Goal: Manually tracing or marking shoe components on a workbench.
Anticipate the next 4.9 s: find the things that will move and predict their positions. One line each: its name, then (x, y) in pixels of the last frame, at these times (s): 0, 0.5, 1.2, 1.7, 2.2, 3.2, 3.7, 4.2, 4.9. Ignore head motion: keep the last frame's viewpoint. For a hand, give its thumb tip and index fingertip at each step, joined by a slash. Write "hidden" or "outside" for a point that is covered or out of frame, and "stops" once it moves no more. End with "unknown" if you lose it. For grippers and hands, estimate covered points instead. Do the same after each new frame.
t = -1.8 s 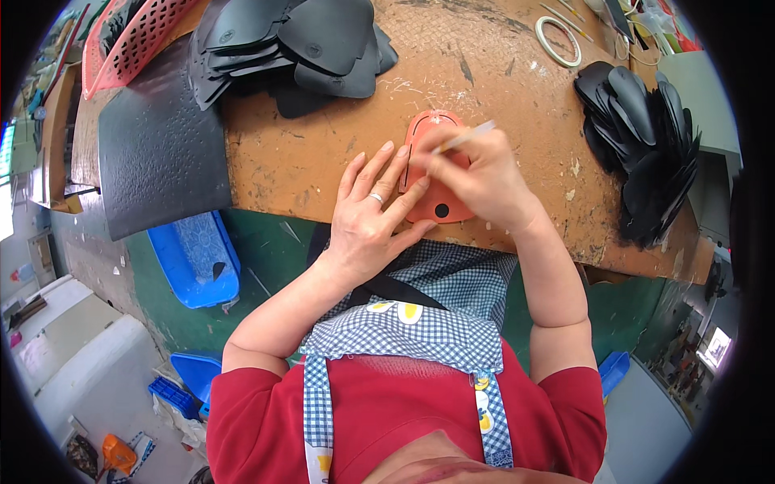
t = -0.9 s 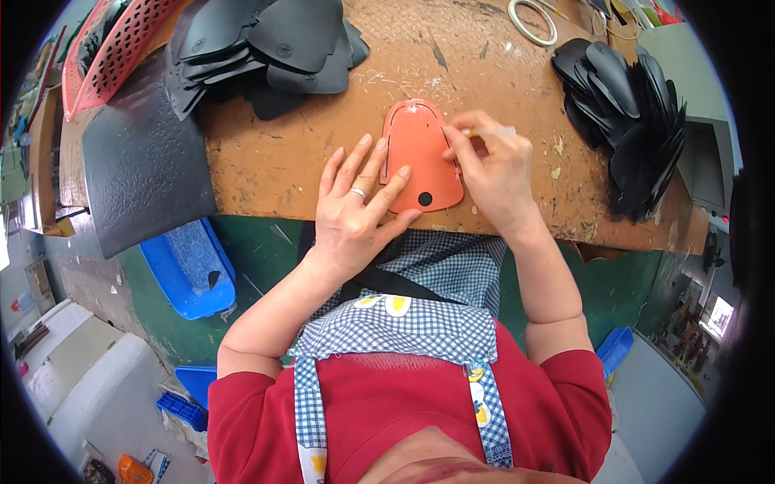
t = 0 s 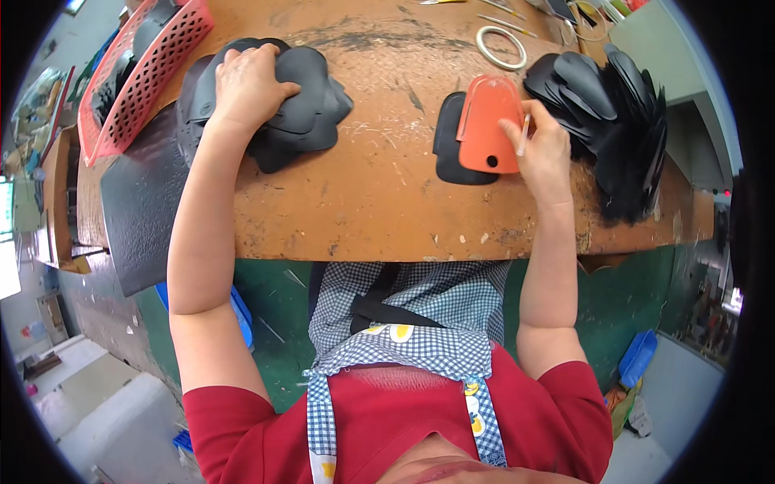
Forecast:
orange plastic template: (490, 125) (442, 202) (391, 195) (395, 197) (395, 196) (396, 210) (397, 196) (395, 194) (388, 200)
white marking pen: (524, 132) (510, 211) (430, 187) (440, 182) (433, 126) (377, 174) (431, 140) (462, 176) (426, 195)
black leather shoe piece: (297, 88) (381, 195) hidden hidden hidden hidden hidden hidden hidden
left hand: (286, 83)/(273, 52) (362, 205)/(341, 173) (386, 249)/(373, 212) (386, 250)/(380, 216) (383, 249)/(379, 215) (386, 248)/(380, 214) (386, 249)/(381, 215) (385, 248)/(378, 215) (334, 154)/(304, 107)
right hand: (505, 122)/(517, 116) (473, 186)/(470, 175) (410, 174)/(406, 154) (426, 161)/(420, 144) (397, 139)/(395, 137) (364, 196)/(363, 191) (401, 147)/(402, 148) (417, 178)/(420, 179) (407, 209)/(422, 174)

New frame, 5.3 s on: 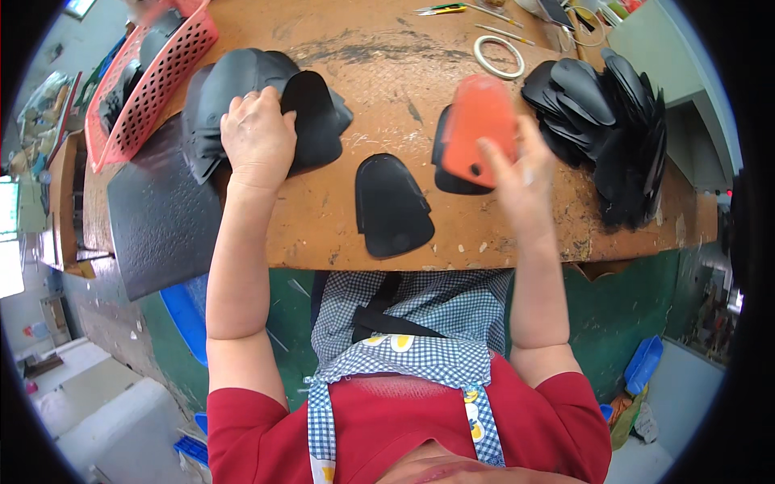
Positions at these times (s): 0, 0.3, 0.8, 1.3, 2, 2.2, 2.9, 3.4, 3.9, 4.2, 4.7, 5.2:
orange plastic template: (481, 131) (402, 204) (448, 151) (404, 210) (384, 212) (387, 213) (387, 211) hidden hidden hidden (383, 212) (385, 208)
white marking pen: (521, 151) (458, 231) (502, 190) (463, 226) (425, 225) (427, 226) (415, 167) (433, 134) (388, 157) (397, 144) (369, 200) (408, 152)
black leather shoe piece: (392, 206) (392, 206) (444, 160) (438, 143) stops
black leather shoe piece: (311, 119) (297, 145) (342, 214) (361, 207) hidden hidden hidden hidden hidden hidden hidden hidden
left hand: (286, 121)/(269, 107) (271, 153)/(264, 156) (311, 220)/(309, 220) (368, 233)/(346, 194) (378, 268)/(368, 223) stops
right hand: (477, 146)/(490, 131) (425, 206)/(436, 187) (455, 165)/(465, 161) (430, 205)/(427, 186) (405, 200)/(405, 177) (409, 200)/(408, 178) (388, 177)/(386, 175) (393, 152)/(389, 151) (369, 164)/(373, 160) (375, 159)/(379, 157) (356, 219)/(357, 210) (386, 157)/(390, 160)

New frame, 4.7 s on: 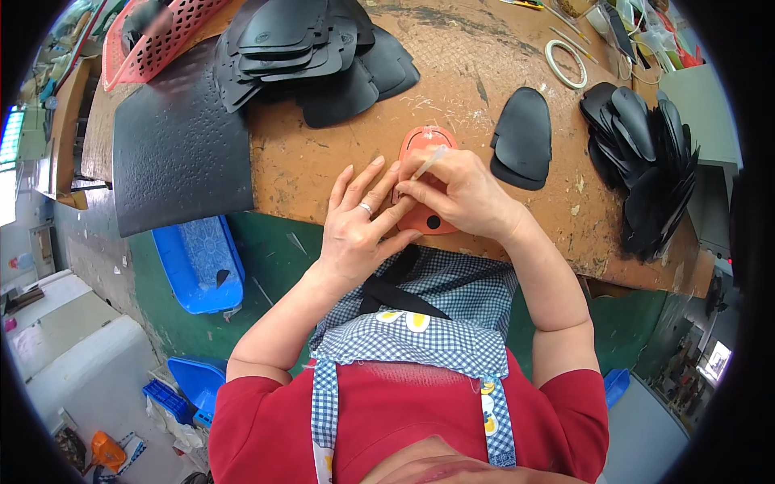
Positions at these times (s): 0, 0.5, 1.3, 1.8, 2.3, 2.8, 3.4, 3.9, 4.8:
orange plastic template: (429, 184) (431, 180) (417, 177) (520, 134) (527, 127) (425, 181) (495, 161) (418, 167) (420, 169)
white marking pen: (424, 168) (473, 130) (469, 175) (558, 167) (570, 171) (466, 141) (559, 189) (463, 169) (460, 170)
black leather shoe piece: hidden hidden hidden (499, 128) (540, 125) stops
black leather shoe piece: (281, 22) (281, 22) (281, 22) (281, 22) (281, 22) (284, 15) (417, 158) hidden hidden
left hand: (408, 234)/(415, 195) (407, 233)/(416, 194) (65, 250)/(54, 189) unknown
right hand: (407, 185)/(408, 176) (450, 129)/(453, 133) (428, 199)/(461, 155) (519, 155)/(538, 141) (547, 148)/(545, 151) (456, 174)/(461, 160) (526, 165)/(519, 157) (445, 169)/(448, 135) (446, 163)/(449, 136)

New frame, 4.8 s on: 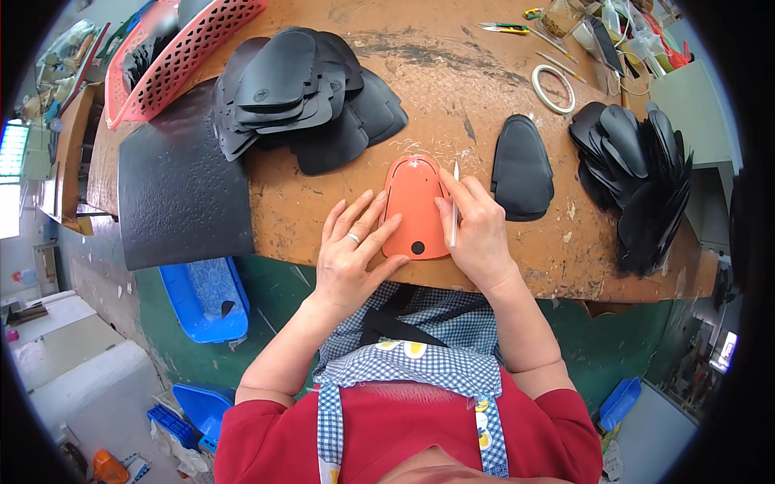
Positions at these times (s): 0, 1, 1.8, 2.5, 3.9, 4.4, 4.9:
orange plastic template: (417, 207) (419, 209) (419, 206) (416, 208) (545, 162) (544, 176) (414, 215)
white marking pen: (455, 206) (435, 156) (456, 156) (481, 170) (588, 213) (595, 228) (465, 215)
black leather shoe piece: hidden hidden hidden (434, 178) (511, 165) stops
black leather shoe piece: (275, 70) (275, 70) (275, 70) (275, 70) (264, 148) (257, 183) (390, 179)
right hand: (441, 200)/(443, 173) (419, 156)/(422, 155) (435, 157)/(433, 160) (427, 211)/(459, 175) (578, 176)/(567, 169) (575, 191)/(568, 177) (445, 207)/(446, 183)

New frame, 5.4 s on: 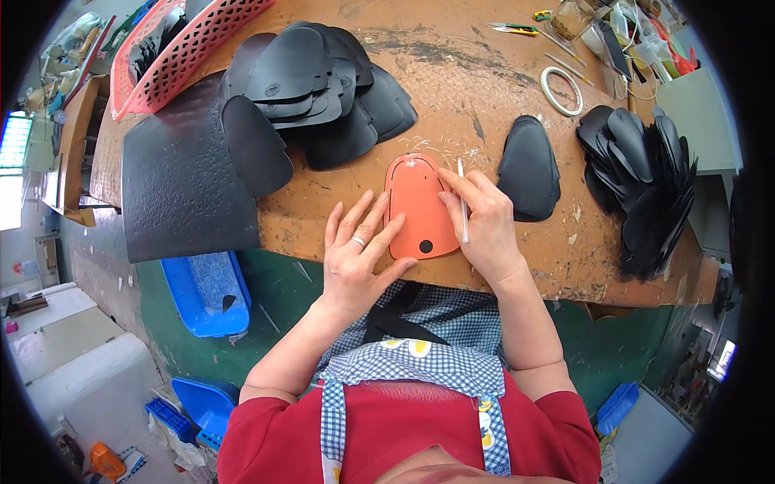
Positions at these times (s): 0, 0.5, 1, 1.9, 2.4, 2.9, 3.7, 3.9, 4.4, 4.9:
orange plastic template: (419, 207) (420, 205) (423, 208) (425, 206) (422, 204) (418, 203) (554, 175) (531, 184) (413, 211) (416, 206)
white marking pen: (463, 201) (515, 165) (449, 155) (435, 139) (450, 144) (491, 228) (592, 181) (588, 214) (451, 208) (454, 201)
black leather shoe piece: (256, 145) (256, 145) (256, 145) (256, 145) (256, 145) (256, 145) (304, 175) (414, 204) (397, 170) hidden
right hand: (446, 194)/(444, 172) (482, 161)/(475, 146) (424, 158)/(423, 156) (408, 160)/(408, 161) (428, 151)/(428, 151) (459, 219)/(459, 211) (581, 177)/(587, 171) (562, 179)/(556, 168) (437, 200)/(443, 173) (440, 189)/(443, 167)

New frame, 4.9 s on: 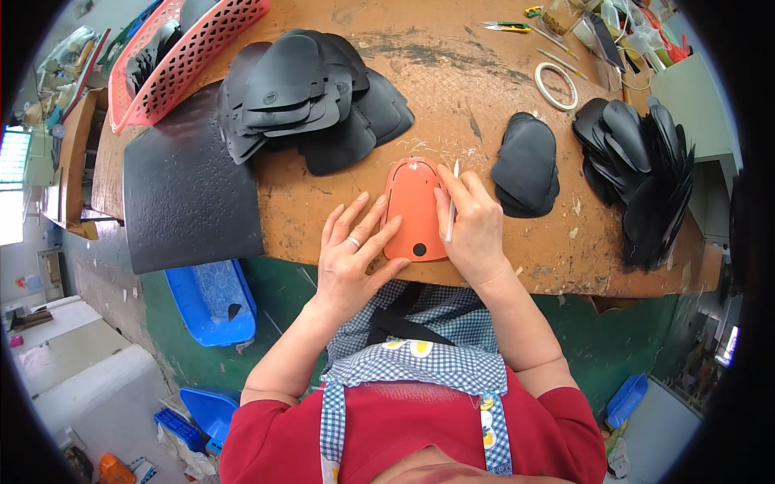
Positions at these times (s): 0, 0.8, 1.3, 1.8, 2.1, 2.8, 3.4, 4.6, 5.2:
white marking pen: (453, 202) (490, 150) (448, 153) (429, 156) (402, 199) (468, 183) (446, 217) (459, 213) (453, 206)
black leather shoe piece: (285, 73) (285, 73) (285, 73) (285, 73) (285, 73) (285, 73) (282, 69) (390, 171) hidden
right hand: (439, 190)/(440, 169) (462, 145)/(452, 144) (420, 160)/(419, 159) (409, 161)/(411, 155) (393, 204)/(392, 199) (440, 178)/(442, 180) (427, 219)/(451, 183) (442, 204)/(443, 175) (436, 197)/(434, 170)

